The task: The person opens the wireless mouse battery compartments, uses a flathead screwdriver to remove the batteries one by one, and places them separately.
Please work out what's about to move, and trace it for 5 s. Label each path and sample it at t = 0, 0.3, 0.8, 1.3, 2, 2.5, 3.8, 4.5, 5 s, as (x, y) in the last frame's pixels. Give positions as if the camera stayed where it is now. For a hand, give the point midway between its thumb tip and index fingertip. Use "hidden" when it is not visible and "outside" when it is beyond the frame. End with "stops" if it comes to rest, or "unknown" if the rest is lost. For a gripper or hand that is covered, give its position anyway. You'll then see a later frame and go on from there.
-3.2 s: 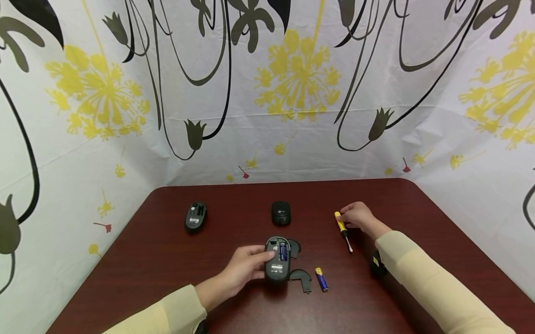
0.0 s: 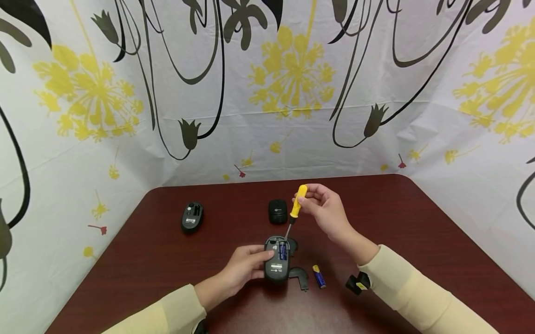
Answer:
yellow-handled flathead screwdriver: (294, 213) (290, 217) (282, 228) (280, 231) (287, 218) (290, 217) (288, 228) (289, 230) (291, 225)
right hand: (303, 195) (298, 201) (285, 220) (279, 225) (288, 203) (293, 202) (294, 216) (294, 219) (296, 212)

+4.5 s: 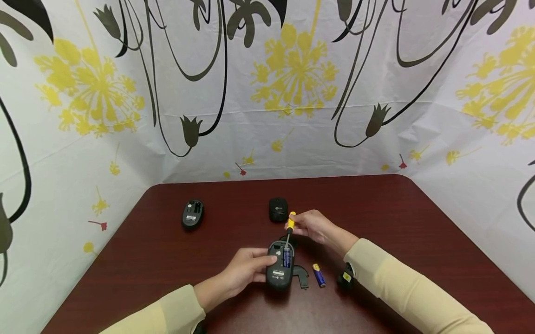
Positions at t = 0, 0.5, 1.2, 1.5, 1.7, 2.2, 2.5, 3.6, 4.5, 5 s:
yellow-handled flathead screwdriver: (290, 229) (291, 223) (303, 207) (312, 208) (319, 208) (332, 215) (334, 222) (333, 230) stops
right hand: (295, 218) (297, 211) (310, 191) (319, 190) (325, 191) (335, 199) (337, 207) (337, 216) stops

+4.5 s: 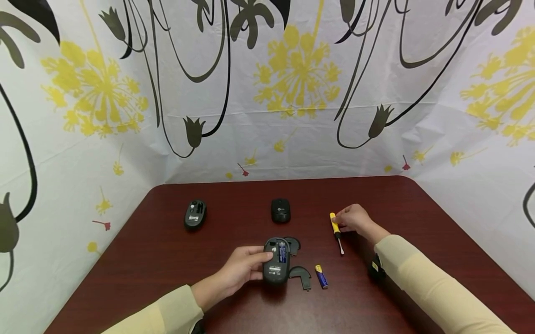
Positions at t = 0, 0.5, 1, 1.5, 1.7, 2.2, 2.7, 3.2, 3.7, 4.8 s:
blue AA battery: (283, 254) (283, 254) (283, 253) (284, 253) (284, 253) (285, 254) (285, 257) (285, 259) (285, 258) (306, 229)
right hand: (339, 220) (340, 220) (340, 212) (323, 214) (313, 219) (295, 237) (289, 248) (288, 252) (290, 248) (306, 219)

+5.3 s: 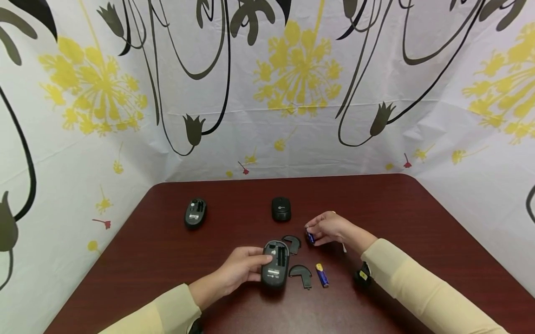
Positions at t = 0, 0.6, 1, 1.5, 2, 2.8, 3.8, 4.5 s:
dark gray wireless mouse: (275, 263) (273, 273) (271, 273) stops
left hand: (278, 257) (276, 266) (275, 267) (273, 266) (271, 267) (270, 268) (266, 262) (266, 218)
right hand: (311, 228) (313, 233) (312, 235) (312, 236) (313, 236) (315, 236) (317, 232) (306, 210)

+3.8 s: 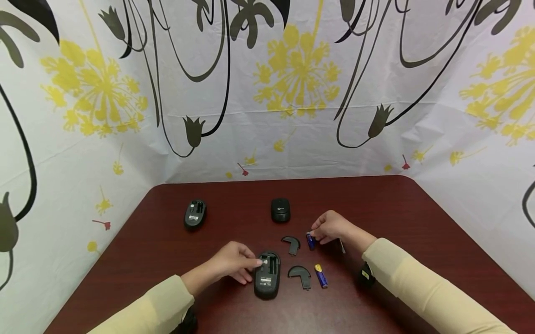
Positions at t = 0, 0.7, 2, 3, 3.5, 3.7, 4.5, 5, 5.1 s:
black wireless mouse: (280, 210) (280, 210) (280, 210) (280, 210) (278, 207) (278, 206) (279, 198) (278, 204) (277, 205)
left hand: (265, 263) (265, 218) (278, 212) (279, 211) (278, 206) (278, 205) (279, 196) stops
right hand: (316, 232) (304, 211) (292, 212) (291, 211) (291, 206) (290, 205) (289, 196) stops

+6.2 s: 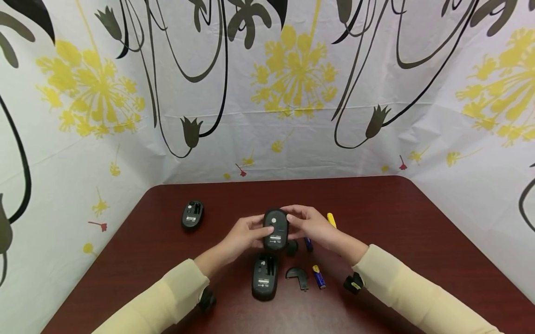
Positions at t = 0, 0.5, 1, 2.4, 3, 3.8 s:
black wireless mouse: (275, 229) (276, 236) (277, 238) (271, 242) stops
black curved battery cover: (278, 215) (279, 221) (281, 224) (291, 201) (288, 214) (288, 219)
left hand: (278, 222) (278, 228) (279, 231) (274, 232) stops
right hand: (288, 214) (282, 223) (282, 226) (297, 199) (296, 211) (297, 217)

